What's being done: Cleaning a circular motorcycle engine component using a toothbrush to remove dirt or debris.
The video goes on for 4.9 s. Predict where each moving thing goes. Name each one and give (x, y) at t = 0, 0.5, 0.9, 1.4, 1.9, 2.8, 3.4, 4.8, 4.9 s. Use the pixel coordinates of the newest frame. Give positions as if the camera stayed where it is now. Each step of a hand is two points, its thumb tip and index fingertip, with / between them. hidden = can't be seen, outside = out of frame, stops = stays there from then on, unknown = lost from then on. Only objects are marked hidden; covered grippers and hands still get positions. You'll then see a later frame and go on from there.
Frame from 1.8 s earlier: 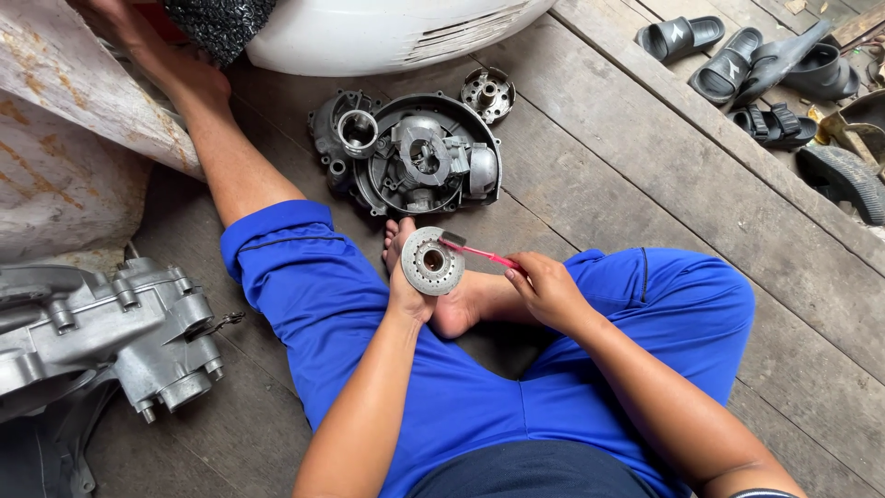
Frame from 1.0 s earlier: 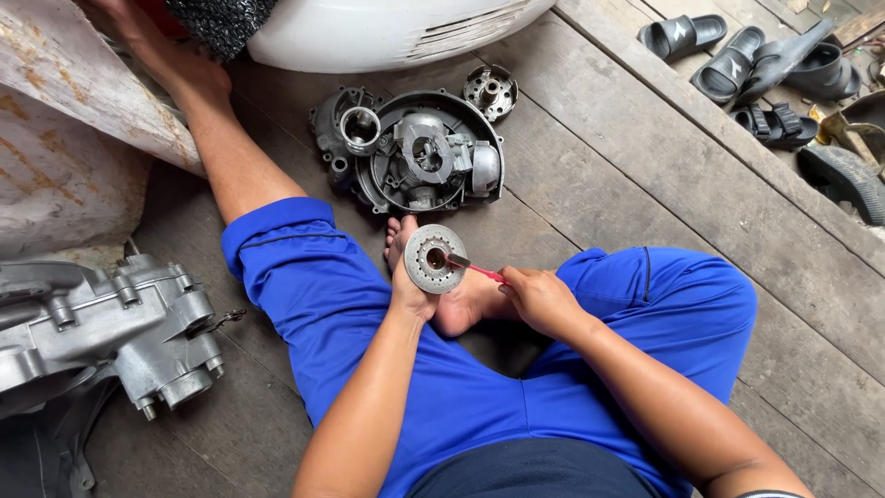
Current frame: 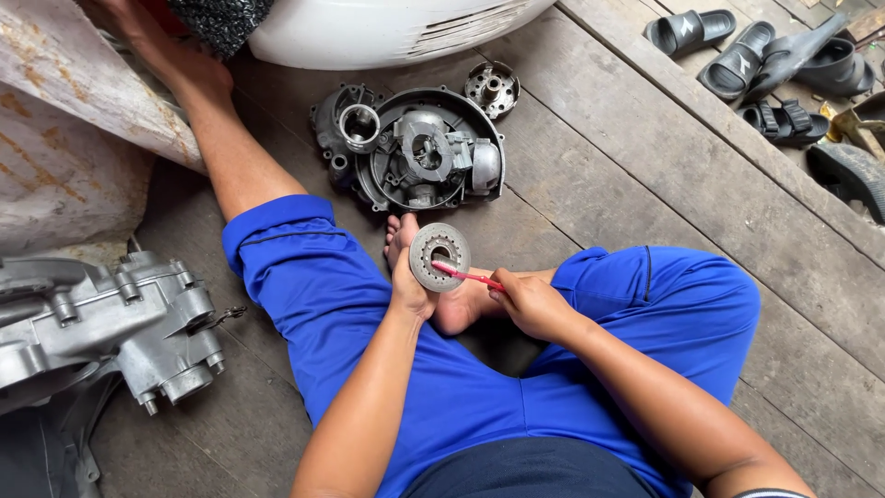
pink toothbrush: (473, 277) (483, 259) (472, 281) (466, 282) (467, 279) (478, 260) (472, 276) (475, 247) (482, 250)
left hand: (423, 240)/(408, 218) (413, 231)/(411, 216) (421, 241)/(415, 222) (413, 229)/(421, 232) (408, 223)/(423, 230) (417, 232)/(415, 232) (420, 234)/(414, 220) (435, 246)/(446, 243) (439, 246)/(453, 246)
right hand: (493, 292)/(497, 287) (499, 274)/(504, 275) (495, 290)/(505, 288) (493, 286)/(501, 287) (498, 281)/(500, 279) (499, 267)/(503, 270) (494, 284)/(505, 285) (491, 274)/(485, 275) (490, 280)/(484, 281)

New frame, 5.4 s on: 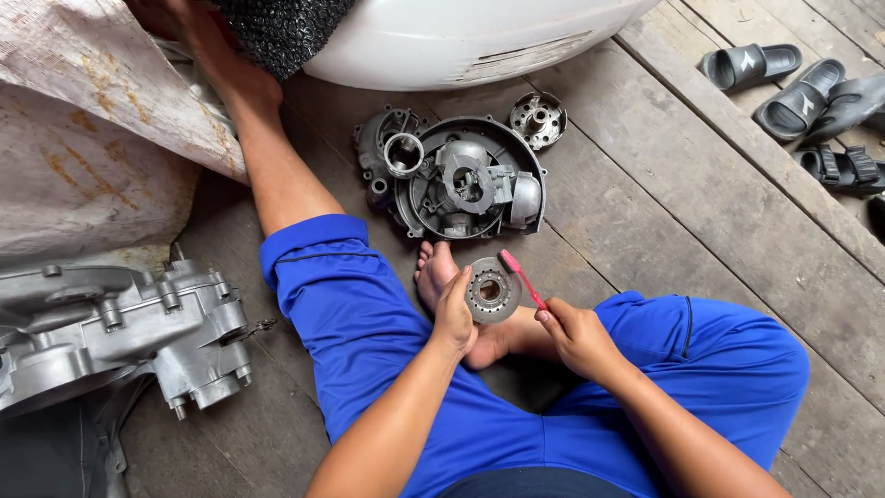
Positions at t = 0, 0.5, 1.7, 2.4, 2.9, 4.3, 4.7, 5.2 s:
round toothed metal clutch plate: (489, 290) (469, 304) stops
pink toothbrush: (527, 284) (510, 297) (498, 314) (496, 310) (499, 306) stops
left hand: (469, 268)/(480, 267) (458, 278)/(464, 273) outside outside outside outside outside outside
right hand: (543, 310)/(543, 319) (537, 309)/(546, 324) (525, 321)/(534, 324) (522, 317)/(531, 321) (526, 315)/(536, 319) stops

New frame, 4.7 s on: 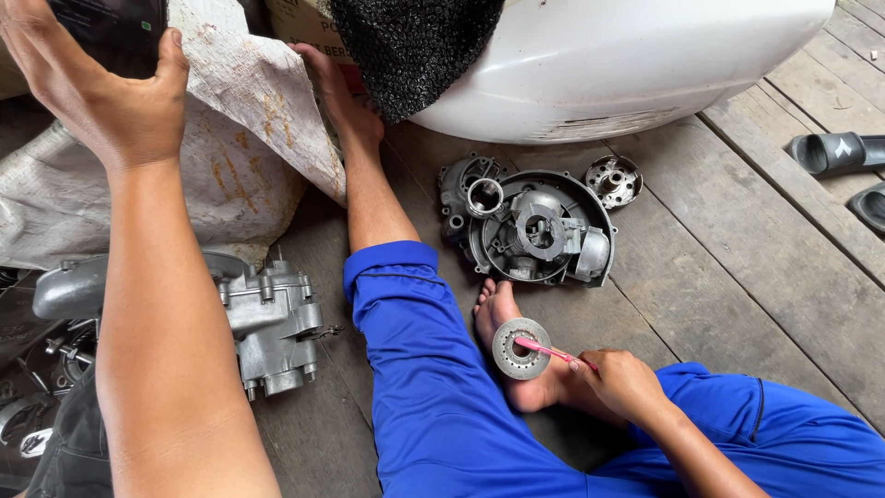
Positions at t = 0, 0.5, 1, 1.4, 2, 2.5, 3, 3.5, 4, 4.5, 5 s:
round toothed metal clutch plate: (521, 349) (521, 349) (521, 349) (521, 349) (536, 339) (561, 322) (574, 336) (571, 362) (560, 473) (573, 427) (586, 342)
pink toothbrush: (553, 353) (553, 354) (551, 356) (557, 351) (561, 351) (614, 348) (619, 348) (600, 376) (563, 486) (581, 425) (613, 362)
left hand: (166, 24)/outside (172, 5)/(122, 1) outside/(176, 14) (492, 371)/(492, 310) (539, 351)/(517, 322) (584, 349)/(567, 315) (592, 365)/(579, 329) (577, 391)/(568, 360) (328, 238)/(364, 203) (419, 286)/(449, 244) (593, 368)/(584, 342)
right hand: (578, 365)/(587, 375) (578, 367)/(587, 375) (578, 370)/(587, 378) (582, 362)/(587, 374) (582, 372)/(577, 377) (639, 378)/(631, 367) (644, 375)/(639, 368) (625, 399)/(624, 396) outside (608, 457)/(612, 458) (636, 383)/(638, 382)

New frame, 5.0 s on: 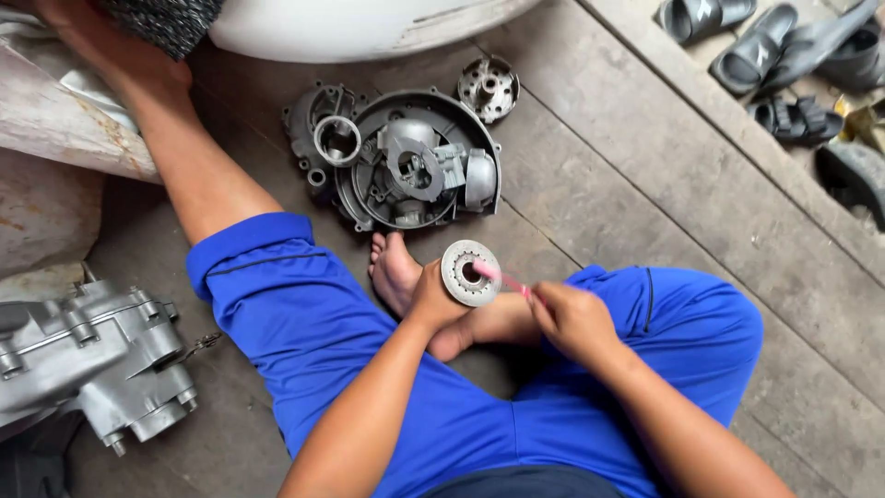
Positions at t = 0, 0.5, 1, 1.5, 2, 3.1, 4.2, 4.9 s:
pink toothbrush: (507, 282) (518, 294) (509, 300) (502, 298) (511, 272) (514, 259) (506, 266) (493, 278)
left hand: (487, 294)/(475, 269) (495, 289)/(477, 267) (491, 291)/(471, 268) (489, 290)/(472, 266) (490, 288)/(475, 262) (496, 297)/(483, 274) (493, 294)/(478, 270) (499, 296)/(475, 249)
right hand: (531, 297)/(533, 295) (541, 313)/(541, 311) (535, 319)/(536, 318) (528, 314)/(526, 311) (531, 296)/(529, 291) (534, 284)/(531, 279) (529, 286)/(528, 289) (521, 288)/(524, 288)

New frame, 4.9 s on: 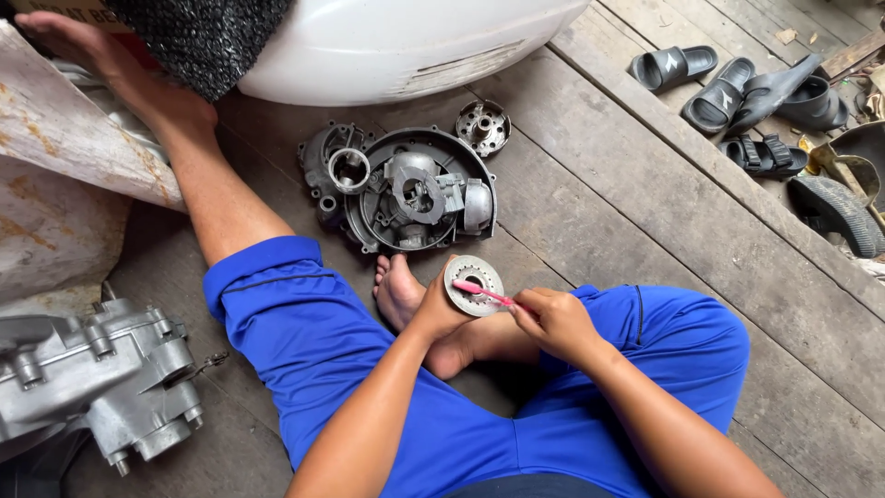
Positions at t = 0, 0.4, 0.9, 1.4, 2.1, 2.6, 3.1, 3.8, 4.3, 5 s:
pink toothbrush: (489, 295) (491, 289) (489, 305) (508, 277) (490, 301) (513, 273) (511, 303) (496, 288) (507, 274) (501, 303)
left hand: (496, 313)/(472, 268) (496, 319)/(479, 276) (500, 320)/(478, 270) (498, 320)/(483, 280) (498, 315)/(483, 286) (498, 313)/(482, 281) (491, 300)/(467, 273) (493, 308)/(475, 277) (496, 302)/(470, 260) (493, 299)/(470, 261)
right hand: (517, 304)/(519, 305) (518, 305)/(519, 306) (520, 312)/(523, 311) (530, 300)/(534, 301) (518, 309)/(522, 308) (531, 293)/(535, 297) (533, 317)/(538, 319) (520, 305)/(523, 308) (527, 296)/(528, 299) (527, 316)/(525, 316)

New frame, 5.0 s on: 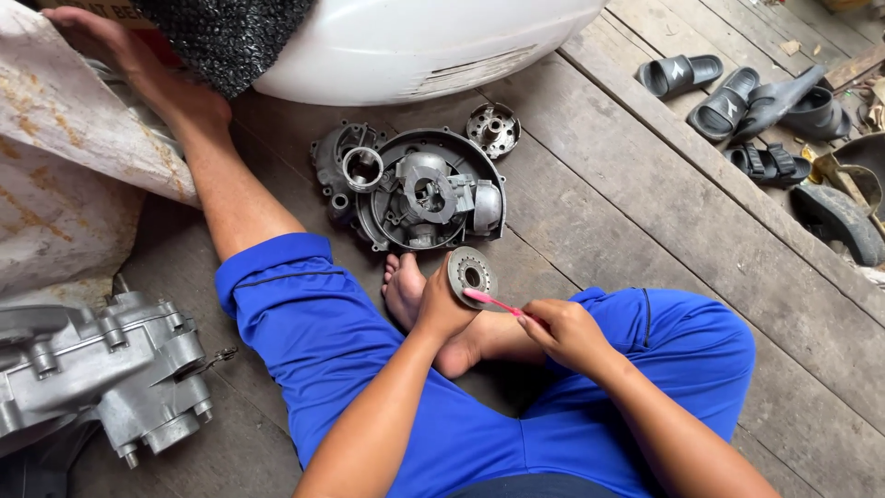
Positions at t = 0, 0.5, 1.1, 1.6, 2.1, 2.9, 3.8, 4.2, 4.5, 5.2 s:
pink toothbrush: (499, 304) (496, 299) (502, 276) (503, 276) (505, 278) (494, 284) (496, 280) (490, 284) (501, 310) (504, 291)
right hand: (526, 317)/(523, 317) (520, 314)/(519, 314) (521, 299)/(520, 299) (521, 299)/(520, 301) (524, 299)/(523, 303) (517, 308)/(518, 309) (517, 303)/(519, 307) (513, 307)/(513, 310) (522, 330)/(524, 333) (522, 312)/(524, 319)

